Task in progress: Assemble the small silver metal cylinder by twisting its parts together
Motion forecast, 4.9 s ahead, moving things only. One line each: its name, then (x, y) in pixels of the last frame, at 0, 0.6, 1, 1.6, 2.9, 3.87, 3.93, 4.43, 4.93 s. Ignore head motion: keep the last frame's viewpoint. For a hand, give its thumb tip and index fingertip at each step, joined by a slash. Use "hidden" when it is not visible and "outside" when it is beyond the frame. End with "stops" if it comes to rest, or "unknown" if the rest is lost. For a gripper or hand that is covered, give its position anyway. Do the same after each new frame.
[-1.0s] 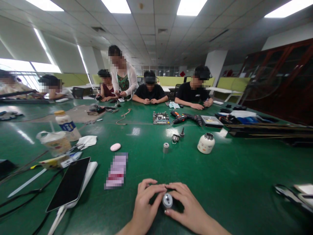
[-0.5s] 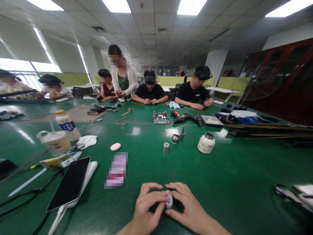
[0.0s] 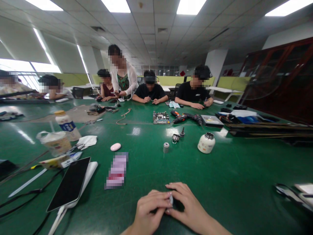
small silver metal cylinder: (170, 200) (169, 201) (170, 201) (168, 202) (170, 193) (171, 196) (173, 202) (174, 212) (175, 224)
left hand: (168, 202)/(173, 206) (167, 200)/(171, 211) (167, 201)/(172, 205) (167, 198)/(172, 194) (159, 184)/(160, 180) (149, 202)/(149, 198) (148, 202)/(149, 199) unknown
right hand: (166, 213)/(165, 198) (166, 212)/(163, 198) (167, 211)/(164, 198) (167, 211)/(163, 196) (170, 201)/(168, 187) (171, 205)/(170, 190) (172, 209)/(173, 193) unknown

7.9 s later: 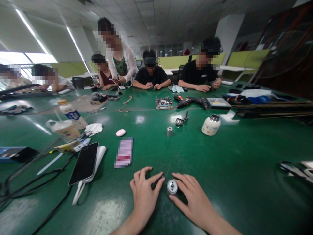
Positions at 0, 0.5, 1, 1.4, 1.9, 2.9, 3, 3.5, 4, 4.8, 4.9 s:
left hand: (160, 179)/(163, 174) (164, 180)/(168, 178) (169, 183)/(174, 182) (173, 188)/(181, 183) (174, 188)/(177, 183) (157, 171)/(159, 168) (158, 170)/(159, 167) (171, 186)/(173, 184) (171, 186)/(175, 181) (162, 175)/(164, 172) (163, 175)/(165, 173)

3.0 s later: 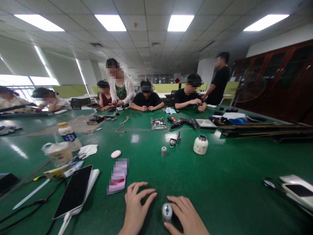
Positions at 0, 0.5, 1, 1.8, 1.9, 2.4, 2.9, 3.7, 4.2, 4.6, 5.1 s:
left hand: (153, 193)/(154, 190) (166, 210)/(168, 207) (166, 210)/(170, 203) (157, 199)/(159, 195) (158, 199)/(160, 196) (158, 201)/(160, 198) (167, 209)/(171, 205) (167, 210)/(171, 204) (157, 198)/(159, 195) (156, 201)/(158, 197) (165, 210)/(167, 206)

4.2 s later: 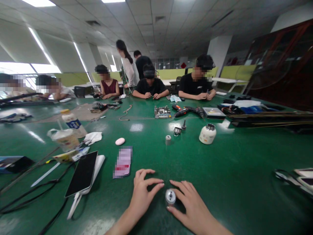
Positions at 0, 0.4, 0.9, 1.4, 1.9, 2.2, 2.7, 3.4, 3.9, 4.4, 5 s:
small silver metal cylinder: (170, 198) (171, 198) (172, 198) (171, 197) (172, 197) (174, 197) (179, 213) (176, 209) (173, 215) (174, 230) (169, 215)
left hand: (161, 184)/(163, 182) (160, 186)/(162, 183) (169, 196)/(171, 193) (169, 196)/(173, 185) (170, 193)/(175, 189) (172, 195)/(176, 192) (178, 210)/(180, 205) (157, 204)/(155, 194) (170, 218)/(168, 204) (172, 224)/(170, 209) (153, 203)/(151, 192)
right hand: (171, 208)/(168, 193) (171, 208)/(168, 193) (171, 207)/(168, 192) (172, 207)/(168, 191) (170, 204)/(167, 189) (171, 203)/(170, 190) (173, 211)/(175, 201) (172, 215)/(179, 208) (169, 214)/(170, 202) unknown

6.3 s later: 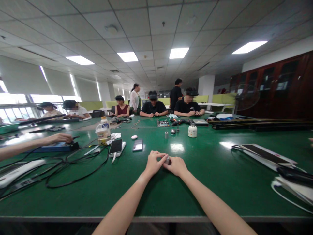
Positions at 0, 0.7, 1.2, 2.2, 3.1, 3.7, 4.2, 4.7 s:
left hand: (166, 156)/(165, 153) (157, 156)/(156, 153) (160, 156)/(158, 153) (166, 156)/(165, 153) (159, 153)/(157, 150) (163, 154)/(162, 153) (166, 156)/(168, 154) (169, 157)/(169, 156)

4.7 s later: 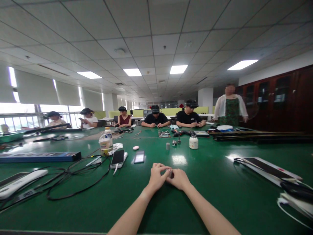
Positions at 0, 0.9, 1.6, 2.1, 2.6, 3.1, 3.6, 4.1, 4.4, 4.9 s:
left hand: (170, 170)/(171, 169) (168, 167)/(167, 163) (157, 168)/(156, 164) (162, 166)/(161, 164) (169, 169)/(170, 167) (163, 166)/(162, 162) (158, 168)/(156, 165) (168, 168)/(168, 168) (169, 169)/(170, 168) (167, 167)/(165, 164)

